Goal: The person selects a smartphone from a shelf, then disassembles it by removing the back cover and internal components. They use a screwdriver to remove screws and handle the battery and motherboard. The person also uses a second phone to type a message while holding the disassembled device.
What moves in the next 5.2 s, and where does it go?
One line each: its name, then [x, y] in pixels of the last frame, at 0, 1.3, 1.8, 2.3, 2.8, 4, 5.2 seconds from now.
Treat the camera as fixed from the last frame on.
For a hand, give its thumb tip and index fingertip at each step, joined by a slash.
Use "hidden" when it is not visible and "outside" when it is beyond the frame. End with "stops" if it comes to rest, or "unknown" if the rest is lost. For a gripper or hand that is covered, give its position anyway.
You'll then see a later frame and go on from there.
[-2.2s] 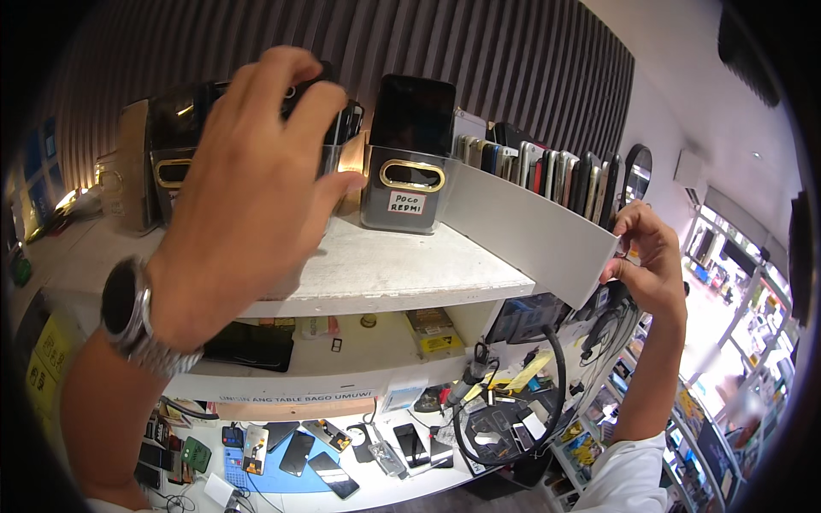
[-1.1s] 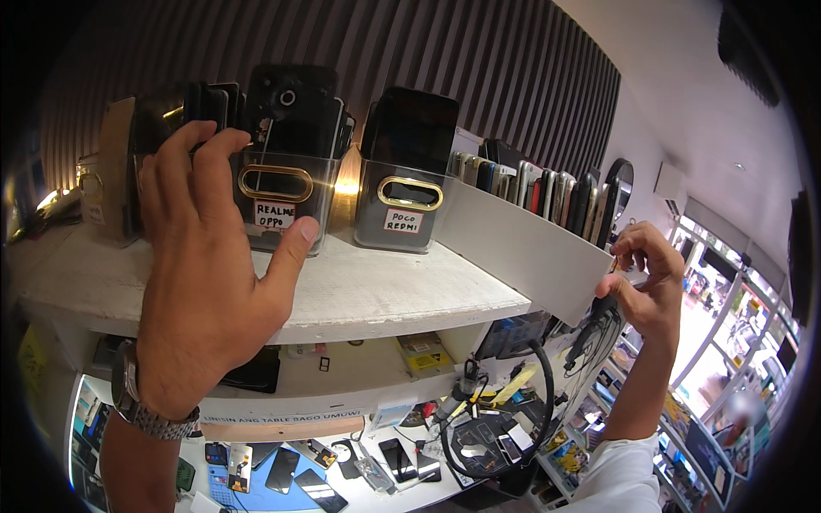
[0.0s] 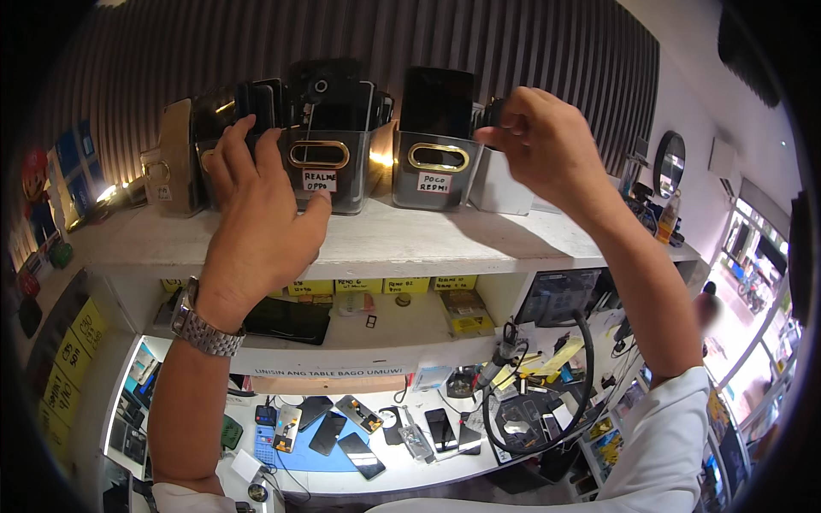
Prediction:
long white box of phones: [503, 177] [563, 196] [563, 196] hidden hidden hidden hidden
clear bin of phones labelled REALME OPPO: [327, 159] [310, 179] [290, 181] [285, 182] [277, 186] [288, 190] [428, 168]
dark blue smartphone: hidden hidden hidden hidden [244, 137] [286, 66] [503, 284]
left hand: [312, 192]/[265, 137] [254, 215]/[203, 162] [216, 234]/[178, 146] [223, 129]/[148, 79] [212, 128]/[171, 81] [233, 89]/[145, 71] [513, 391]/[409, 228]
right hand: [481, 138]/[510, 123] [476, 161]/[481, 144] [466, 88]/[471, 82] [288, 76]/[231, 88] [278, 96]/[251, 80] [351, 1]/outside [549, 190]/[516, 117]

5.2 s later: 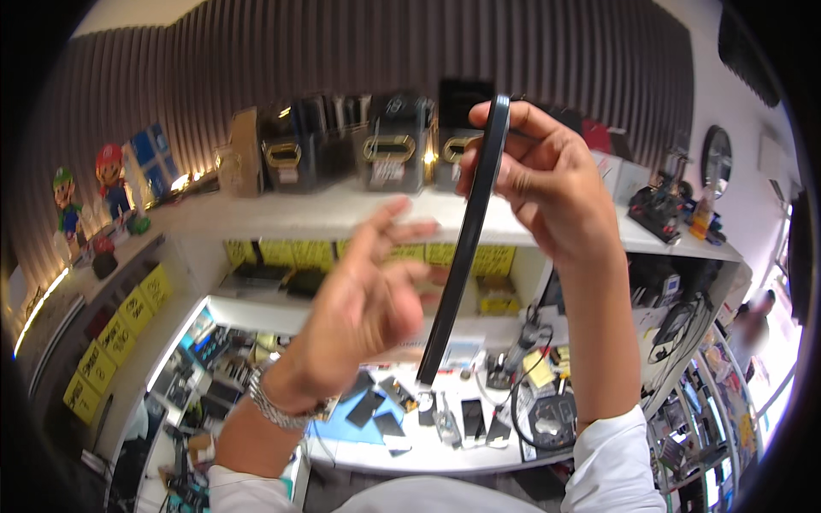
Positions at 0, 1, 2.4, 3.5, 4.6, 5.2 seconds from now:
dark blue smartphone: [466, 237] [342, 424] [353, 414] [361, 426] [337, 478] [329, 477]
left hand: [423, 284]/[406, 200] [361, 437]/[337, 410] [356, 422]/[344, 411] [367, 446]/[349, 413] [308, 476]/[343, 465] [328, 474]/[334, 467]
right hand: [488, 162]/[475, 113] [356, 419]/[356, 421] [367, 452]/[365, 422] [376, 460]/[375, 430] [371, 490]/[365, 476] [352, 493]/[360, 481]

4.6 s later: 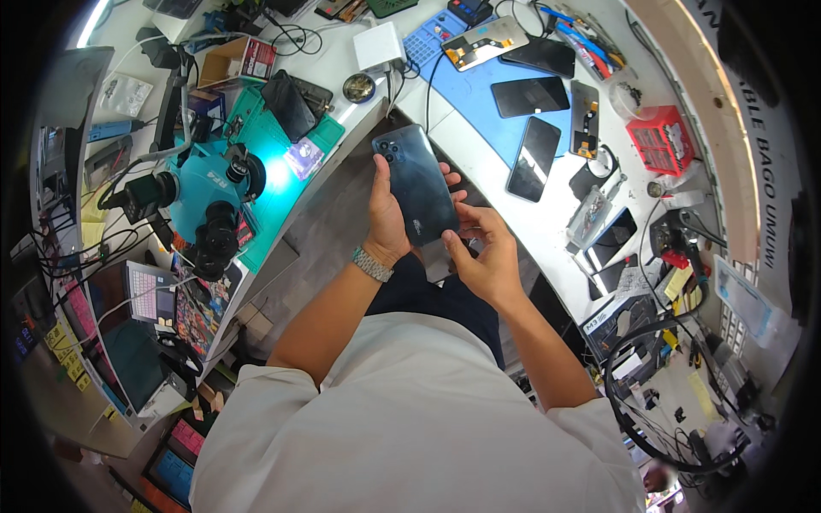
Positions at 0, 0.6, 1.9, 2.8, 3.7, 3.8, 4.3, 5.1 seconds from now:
dark blue smartphone: [416, 183] [405, 159] [393, 262] [548, 174] [526, 130] [519, 116] [518, 105] [506, 114]
left hand: [370, 157]/[441, 166] [406, 162]/[425, 146] [365, 229]/[411, 238] [555, 175]/[558, 109] [519, 139]/[527, 73] [524, 143]/[499, 50] [531, 141]/[502, 56] [502, 132]/[496, 65]
right hand: [447, 236]/[457, 207] [418, 200]/[442, 186] [404, 289]/[420, 283] [549, 209]/[559, 200] [534, 172]/[540, 154] [534, 175]/[539, 158] [526, 163]/[538, 147] [495, 158]/[522, 131]

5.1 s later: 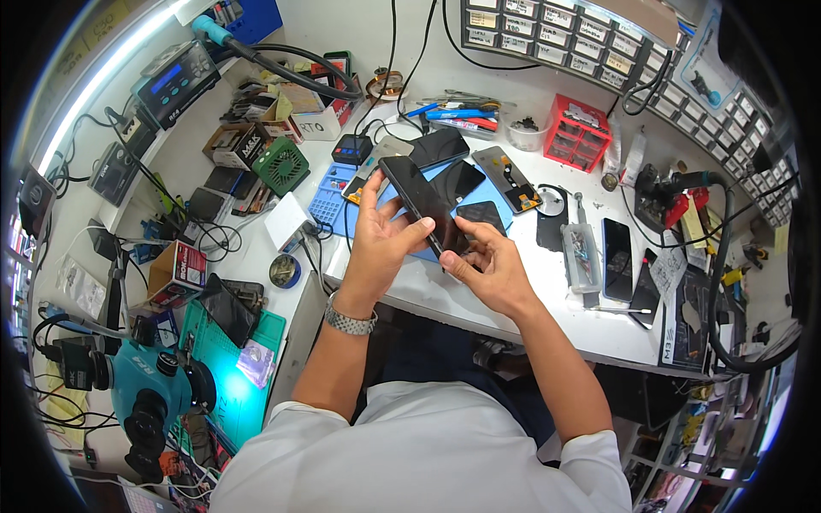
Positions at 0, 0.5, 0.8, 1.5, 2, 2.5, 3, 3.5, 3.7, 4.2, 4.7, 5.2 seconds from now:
dark blue smartphone: [425, 206] [412, 195] [407, 196] [406, 189] [412, 188] [414, 194] [417, 196] [421, 199] [419, 196] [399, 182] [390, 185] [382, 185]
left hand: [429, 222]/[388, 166] [425, 208]/[376, 151] [419, 210]/[370, 152] [434, 209]/[381, 152] [437, 206]/[393, 149] [446, 218]/[396, 149] [447, 222]/[403, 155] [451, 226]/[413, 159] [449, 222]/[410, 153] [423, 199]/[369, 136] [409, 197]/[356, 146] [401, 196]/[340, 152]
right hand: [441, 257]/[456, 221] [441, 227]/[436, 213] [437, 223]/[434, 209] [421, 202]/[434, 182] [424, 204]/[439, 185] [437, 199]/[456, 161] [439, 204]/[467, 156] [441, 206]/[471, 164] [438, 202]/[466, 159] [446, 189]/[448, 171] [441, 245]/[446, 238] [422, 255]/[429, 242]

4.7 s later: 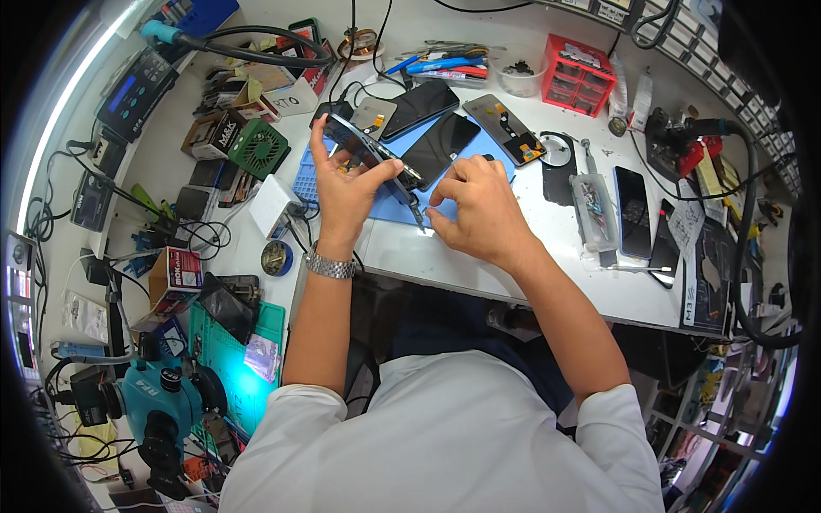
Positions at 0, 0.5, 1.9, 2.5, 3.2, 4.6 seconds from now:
dark blue smartphone: [372, 155] [363, 157] [352, 177] [356, 184] [359, 193] [422, 242]
left hand: [394, 166]/[330, 119] [386, 166]/[313, 129] [367, 167]/[310, 165] [380, 172]/[316, 165] [377, 186]/[318, 164] [431, 245]/[420, 197]
right hand: [437, 215]/[441, 207] [418, 227]/[424, 212] [418, 192]/[409, 169] [425, 201]/[414, 179] [444, 211]/[423, 193] [446, 232]/[441, 234]

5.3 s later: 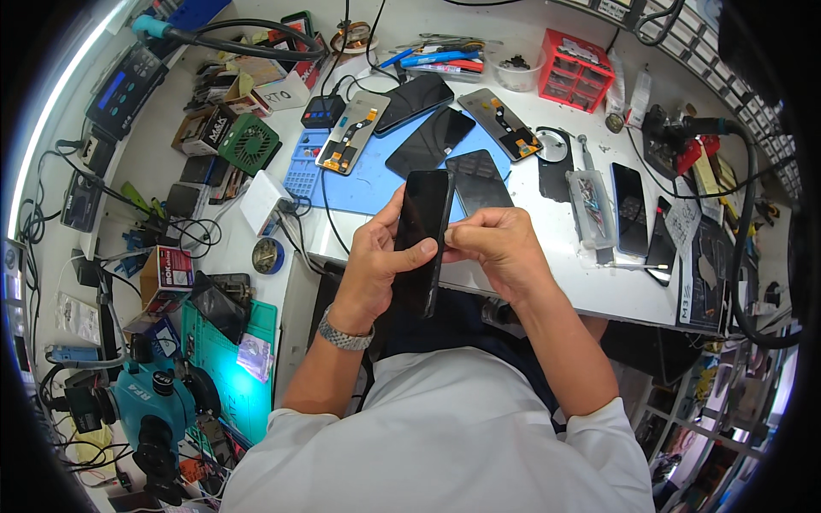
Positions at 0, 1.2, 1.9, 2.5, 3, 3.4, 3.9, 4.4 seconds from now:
dark blue smartphone: [421, 241] [545, 89] [574, 54] stops
black-screened phone with pale green frame: [482, 194] [482, 194] [482, 194] [481, 191] [487, 191] [484, 187] [445, 193] [416, 197]
left hand: [440, 247]/[418, 189] [375, 166]/[362, 146] [383, 210]/[379, 197] [417, 206]/[414, 195] [425, 203]/[422, 188] [447, 204]/[448, 192] [441, 200]/[418, 170] [418, 185]/[396, 166]
right hand: [448, 228]/[451, 238] [564, 95]/[558, 92] [584, 61]/[583, 70] [452, 247]/[507, 189] [469, 231]/[511, 187] [476, 220]/[508, 187] [441, 257]/[489, 171] [459, 256]/[461, 199]

